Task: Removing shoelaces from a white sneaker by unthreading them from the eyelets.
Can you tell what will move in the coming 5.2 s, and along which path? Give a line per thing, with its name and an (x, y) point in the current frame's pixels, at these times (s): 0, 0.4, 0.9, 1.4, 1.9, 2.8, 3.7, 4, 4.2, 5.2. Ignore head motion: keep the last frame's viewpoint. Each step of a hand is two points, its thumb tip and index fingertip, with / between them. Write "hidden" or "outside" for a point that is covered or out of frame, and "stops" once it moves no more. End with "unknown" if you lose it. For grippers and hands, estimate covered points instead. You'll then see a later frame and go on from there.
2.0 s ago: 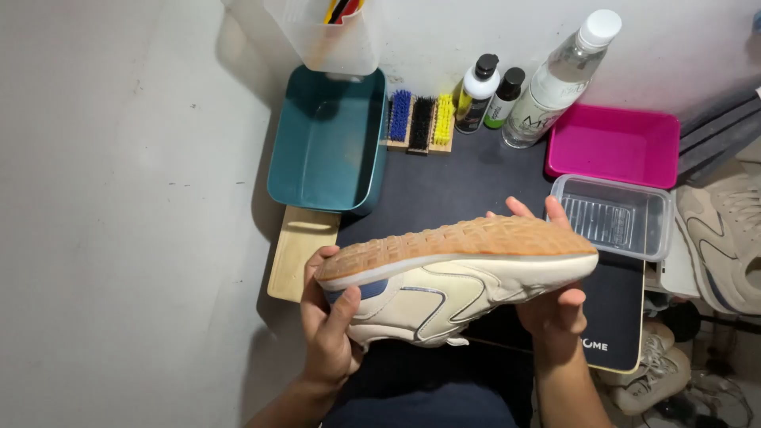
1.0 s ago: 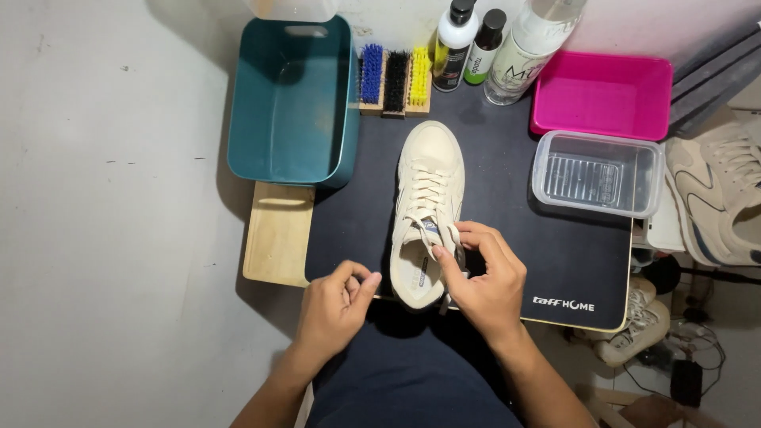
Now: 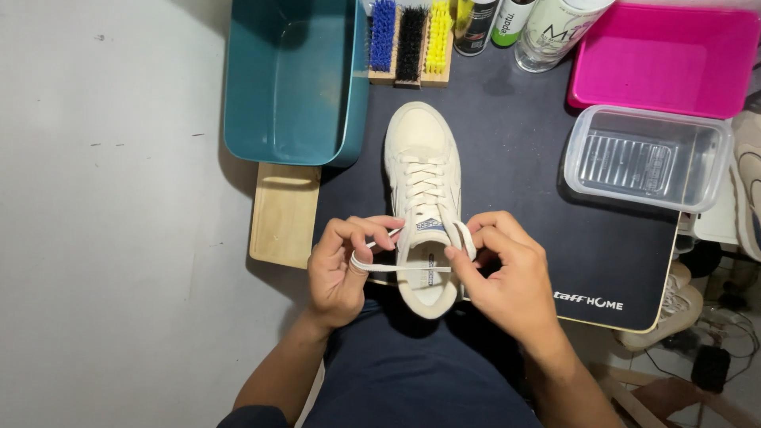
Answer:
white sneaker: (424, 209) (437, 223) (437, 223) (442, 189) (451, 184) (454, 196) (436, 199) (431, 209) (428, 209) (416, 196)
white shoelace: (421, 216) (420, 219) (433, 218) (436, 183) (446, 165) (452, 172) (439, 171) (433, 185) (433, 186) (417, 172)
left hand: (364, 246)/(366, 255) (271, 215)/(322, 258) (448, 308)/(412, 217) (434, 270)/(414, 194) (461, 206)/(452, 189) (453, 190)/(451, 173) (433, 200)/(437, 192) (410, 214)/(413, 197) (405, 210)/(401, 196) (400, 208)/(387, 195)
right hand: (450, 247)/(471, 264) (497, 236)/(523, 275) (473, 270)/(493, 209) (495, 207)/(479, 177) (489, 187)/(479, 166) (479, 197)/(469, 195) (443, 205)/(440, 189) (465, 188)/(461, 195) (484, 185)/(479, 184) (414, 203)/(422, 204)

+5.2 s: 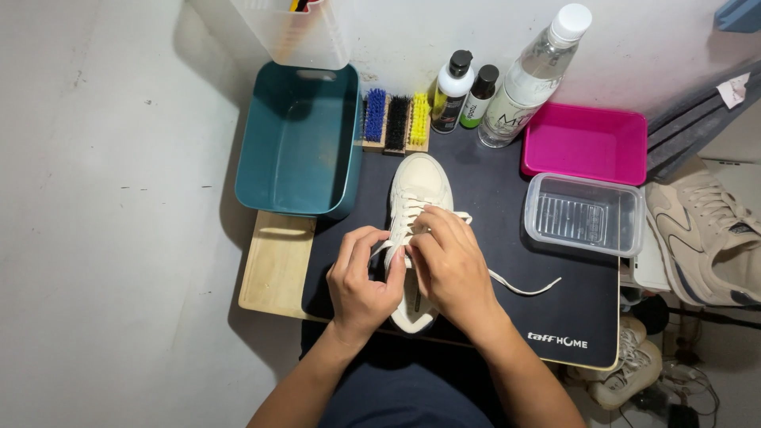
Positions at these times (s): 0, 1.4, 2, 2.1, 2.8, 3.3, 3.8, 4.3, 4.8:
white sneaker: (411, 235) (424, 241) (431, 239) stops
white shoelace: (411, 218) (427, 221) (435, 223) (436, 223) (439, 220) (434, 224) (444, 218) (424, 227) (437, 223)
left hand: (397, 247)/(387, 235) (399, 237)/(398, 240) (440, 254)/(436, 253) (440, 252)/(436, 253) (442, 252)/(439, 252) (384, 233)/(375, 218) (446, 249)/(440, 249) (370, 248)/(366, 245) (446, 257)/(442, 250)
right hand: (408, 244)/(414, 245) (448, 249)/(457, 251) (450, 251)/(456, 255) (451, 251)/(457, 257) (454, 250)/(460, 254) (459, 248)/(462, 253) (454, 249)/(460, 253) (454, 249)/(464, 246) (450, 251)/(465, 244)

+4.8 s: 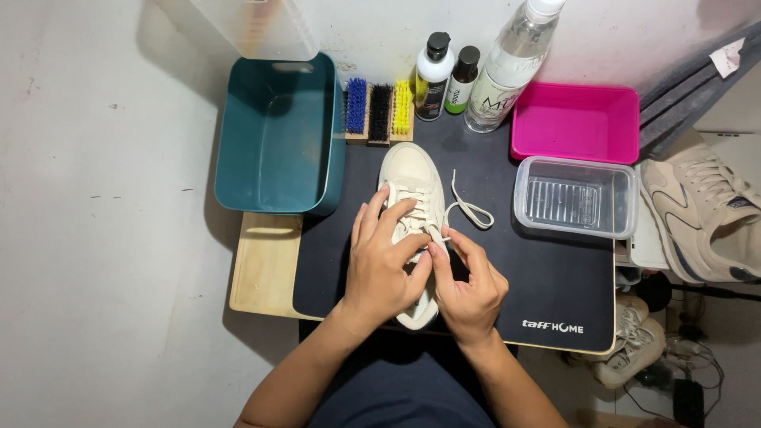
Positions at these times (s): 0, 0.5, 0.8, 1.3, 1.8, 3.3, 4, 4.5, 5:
white shoelace: (419, 215) (402, 214) (407, 213) (412, 211) (403, 224) stops
left hand: (430, 250)/(426, 243) (362, 245)/(365, 255) (375, 250)/(363, 219) (392, 233)/(408, 212) (389, 249)/(397, 239) (398, 235)/(394, 226) (395, 228)/(393, 224) (388, 210)/(388, 218) (398, 223)/(392, 230)
right hand: (434, 244)/(449, 236) (439, 239)/(439, 232) (442, 237)/(440, 219) (424, 285)/(423, 272) (428, 264)/(435, 241) (449, 247)/(432, 228) (448, 247)/(429, 225) stops

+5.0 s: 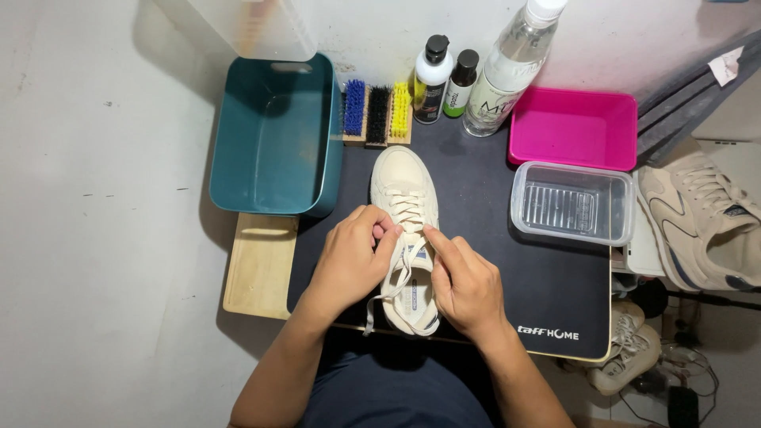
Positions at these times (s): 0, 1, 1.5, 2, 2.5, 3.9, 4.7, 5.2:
white shoelace: (407, 228) (402, 225) (397, 221) (395, 220) (388, 220) (376, 218) (376, 220) (390, 212)
left hand: (396, 229)/(389, 236) (392, 230)/(386, 237) (385, 231)/(383, 236) (376, 226)/(377, 231) (336, 217)/(346, 237) (310, 223)/(325, 235) (311, 240)/(323, 259) (406, 231)/(405, 220)
right hand: (442, 258)/(425, 230) (443, 233)/(442, 223) (433, 231)/(433, 231) (435, 234)/(433, 230) (434, 232)/(432, 225) (427, 231)/(434, 233) (428, 231)/(431, 228) (417, 239)/(419, 224)

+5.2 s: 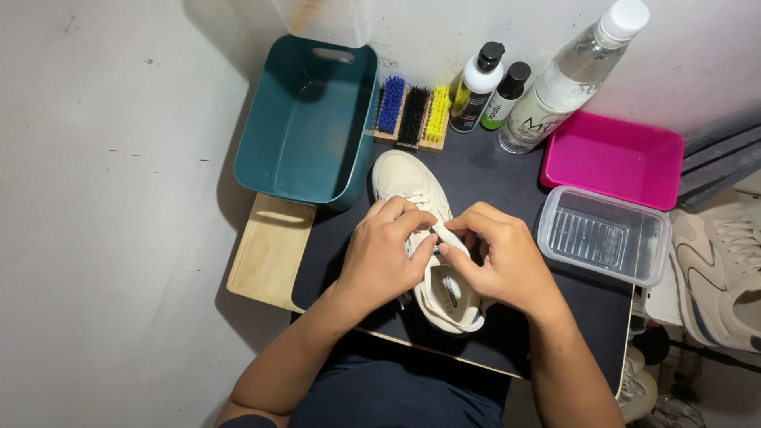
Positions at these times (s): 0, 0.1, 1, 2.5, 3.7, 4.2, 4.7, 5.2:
white shoelace: (419, 214) (422, 212) (425, 262) (439, 224) (445, 219) (450, 200) (441, 186) (435, 191)
left hand: (433, 237)/(433, 225) (431, 237)/(433, 226) (430, 238)/(429, 233) (434, 182)/(435, 177) (439, 209)/(436, 211) (452, 197)/(443, 202) (451, 167)/(418, 125) (438, 211)/(430, 210)
right hand: (443, 246)/(446, 232) (449, 234)/(444, 232) (435, 253)/(446, 232) (463, 253)/(469, 233) (448, 258)/(459, 235) stops

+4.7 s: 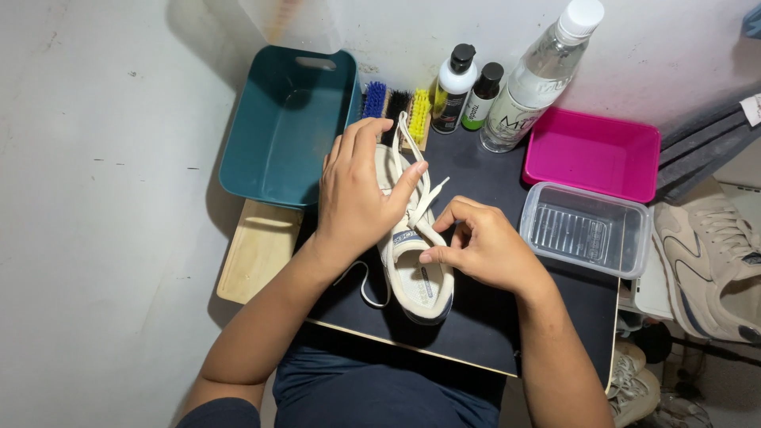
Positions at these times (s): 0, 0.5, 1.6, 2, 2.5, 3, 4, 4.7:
white shoelace: (414, 184) (411, 190) (407, 203) (404, 209) (409, 185) (446, 180) (395, 212) (416, 211)
left hand: (422, 164)/(389, 125) (414, 209)/(408, 209) (406, 206)/(404, 207) (409, 210)/(406, 205) (407, 149)/(419, 152) (436, 153)/(444, 158) (389, 250)/(379, 213) (384, 254)/(393, 209)
right hand: (426, 258)/(439, 232) (423, 258)/(438, 232) (421, 258)/(437, 233) (420, 257)/(436, 232) (422, 259)/(436, 234) (415, 244)/(425, 219) (424, 225)/(409, 228) (441, 241)/(432, 220)

